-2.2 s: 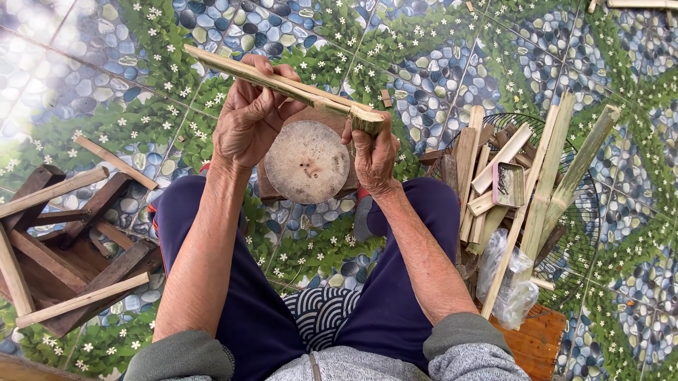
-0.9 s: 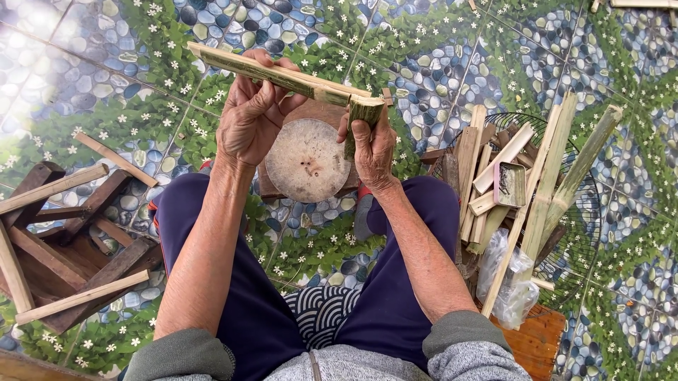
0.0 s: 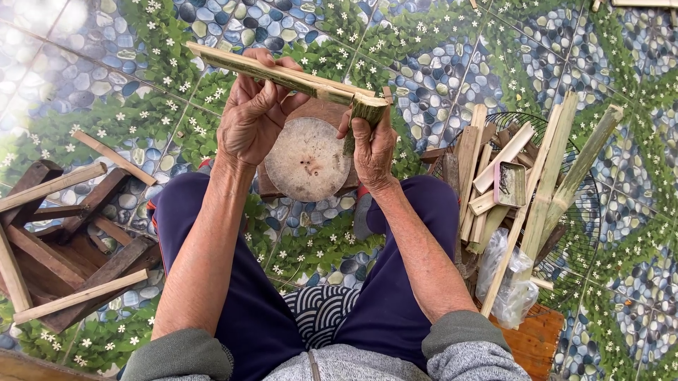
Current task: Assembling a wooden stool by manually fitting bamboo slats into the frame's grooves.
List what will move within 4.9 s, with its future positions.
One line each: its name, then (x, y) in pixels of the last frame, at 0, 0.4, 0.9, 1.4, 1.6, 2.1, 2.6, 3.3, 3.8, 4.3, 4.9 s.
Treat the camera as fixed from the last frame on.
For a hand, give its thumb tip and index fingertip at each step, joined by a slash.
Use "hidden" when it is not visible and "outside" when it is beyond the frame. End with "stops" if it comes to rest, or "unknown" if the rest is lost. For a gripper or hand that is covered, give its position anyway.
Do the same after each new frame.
bamboo slat with notched ends: (280, 74) (281, 72) (281, 72) (281, 71) (289, 73) (296, 93) (280, 118) (274, 123) (275, 126) (268, 127) (269, 127)
green split bamboo piece: (363, 120) (360, 122) (363, 119) (352, 127) (351, 131) (357, 134) (351, 139) (350, 145) (348, 147) (345, 143) (342, 144)
left hand: (276, 86)/(270, 65) (277, 86)/(270, 65) (276, 86)/(271, 63) (273, 79)/(280, 60) (277, 79)/(287, 60) (321, 109)/(302, 76) (340, 122)/(328, 113) (337, 129)/(325, 122) (336, 130)/(323, 122) (335, 130)/(326, 117) (335, 128)/(320, 120)
right hand: (359, 120)/(378, 86) (359, 118)/(381, 84) (359, 118)/(370, 86) (354, 107)/(360, 72) (356, 98)/(363, 69) (350, 107)/(351, 85) (338, 129)/(338, 102) (331, 142)/(326, 110) (330, 141)/(325, 109) (324, 136)/(319, 106) (322, 135)/(318, 104)

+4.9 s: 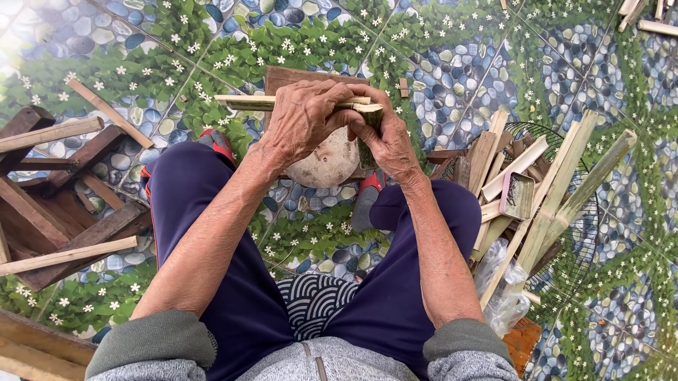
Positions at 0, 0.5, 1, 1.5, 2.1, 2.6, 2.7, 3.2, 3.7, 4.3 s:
bamboo slat with notched ends: (292, 103) (292, 101) (288, 101) (289, 101) (289, 100) (279, 96) (280, 97) (285, 98) (292, 102) (294, 99)
green split bamboo piece: (369, 132) (368, 133) (369, 133) (365, 136) (364, 135) (373, 141) (377, 153) (387, 165) stops
left hand: (362, 114)/(347, 103) (363, 113)/(345, 105) (361, 111)/(340, 102) (361, 114)/(341, 102) (363, 115)/(351, 99) (357, 97)/(336, 90) (358, 100)/(337, 92) (357, 113)/(336, 103) (364, 125)/(347, 111) (366, 131)/(350, 113)
right hand: (349, 119)/(349, 85) (348, 119)/(346, 87) (353, 117)/(351, 89) (348, 119)/(353, 84) (344, 117)/(351, 79) (360, 105)/(363, 77) (367, 104)/(369, 73) (370, 110)/(362, 93) (370, 106)/(361, 105) (363, 108)/(363, 106)

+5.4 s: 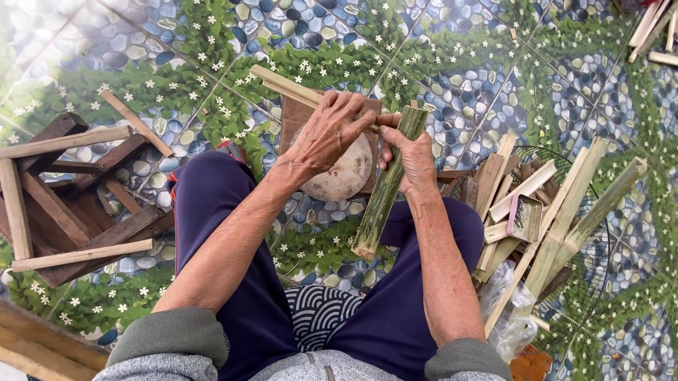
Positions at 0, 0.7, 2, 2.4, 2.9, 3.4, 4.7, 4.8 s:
bamboo slat with notched ends: (316, 101) (342, 76) (339, 60) (338, 44) (338, 53) (382, 63) (396, 57) (399, 62)
green split bamboo piece: (389, 181) (390, 175) (372, 135) (358, 137) (362, 133) (384, 127) stops
U-shaped bamboo frame: (53, 199) (53, 199) (53, 199) (53, 199) (53, 199) (53, 199) (174, 117) (176, 111)
left hand: (358, 125)/(370, 118) (352, 104)/(338, 82) (352, 85)/(347, 58) (348, 78)/(342, 53) (310, 62)/(301, 42) (177, 198)/(168, 205) (223, 149)/(224, 144) (216, 143)/(220, 133)
right hand: (379, 129)/(379, 121) (395, 119)/(396, 109) (373, 102)/(367, 92) (346, 110)/(348, 102) (350, 98)/(353, 90) (383, 93)/(381, 84) (392, 91)/(390, 85) (395, 91)/(394, 84)

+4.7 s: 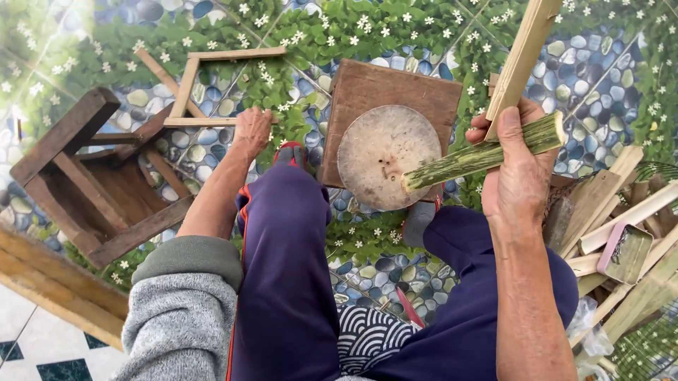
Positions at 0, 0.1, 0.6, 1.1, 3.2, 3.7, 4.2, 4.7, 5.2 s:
bamboo slat with notched ends: (523, 55) (525, 63) (527, 75) (513, 66) hidden hidden hidden (507, 109) (386, 127)
green split bamboo piece: (484, 156) (485, 155) (486, 154) (474, 155) hidden hidden (522, 189) (561, 250) (542, 290)
U-shaped bamboo frame: (212, 88) (214, 82) (207, 35) stops
dark wooden stool: (103, 178) (103, 178) (109, 173) (116, 171) (216, 40) (377, 117) (410, 121) (423, 139) (423, 139)
left hand: (263, 127)/(265, 120) (256, 119)/(260, 107) (201, 221)/(186, 197) (185, 213)/(170, 201) outside/(146, 10) (504, 186)/(457, 178) (543, 207)/(510, 186) (322, 85)/(331, 56) (278, 108)/(313, 86)
right hand: (507, 109)/(499, 92) (511, 108)/(505, 92) (520, 104)/(511, 104) (507, 103)/(498, 99) unknown

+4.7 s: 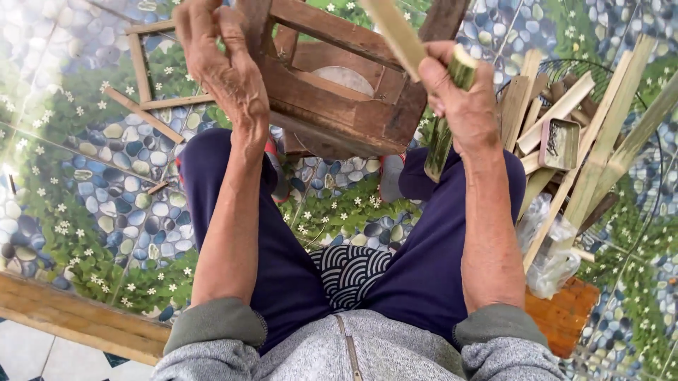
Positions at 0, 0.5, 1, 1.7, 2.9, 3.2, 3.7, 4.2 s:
bamboo slat with notched ends: (392, 30) (302, 66) (318, 76) (318, 74) (317, 79) (323, 83) stops
green split bamboo piece: (449, 114) (423, 130) (463, 133) (583, 92) (414, 97) (425, 130) (436, 131) (473, 134)
dark wooden stool: (344, 69) (344, 69) (344, 69) (334, 76) (331, 82) (331, 82) (331, 82) (333, 67)
left hand: (221, 18)/outside (190, 37)/(216, 22) (220, 39)/(226, 33) (192, 52)/(219, 36) (223, 58)/(226, 44) (227, 57)/(232, 45) (205, 61)/(213, 41) (205, 59)/(208, 45)
right hand: (424, 69)/(416, 60) (367, 90)/(362, 82) (431, 58)/(422, 46) outside (388, 122)/(390, 116) (387, 129)/(388, 118) (404, 117)/(397, 111) (475, 98)/(463, 91)

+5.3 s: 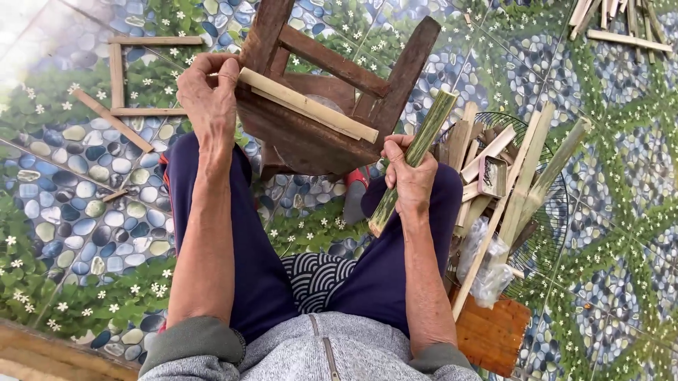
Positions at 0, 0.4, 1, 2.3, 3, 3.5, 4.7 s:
green split bamboo piece: (413, 162) (401, 151) (399, 151) (399, 151) (423, 139) (410, 147) (450, 205)
left hand: (231, 63)/(237, 60) (237, 69)/(241, 69) (218, 79)/(239, 60) (242, 63)/(237, 80) (236, 59)/(229, 66) (231, 46)/(235, 75) (238, 48)/(245, 44)
right hand: (388, 142)/(386, 143) (370, 142)/(376, 134) (370, 139)/(376, 132) (383, 130)/(378, 142) (406, 118)/(403, 117) (394, 120)/(398, 131) (449, 183)/(454, 185)

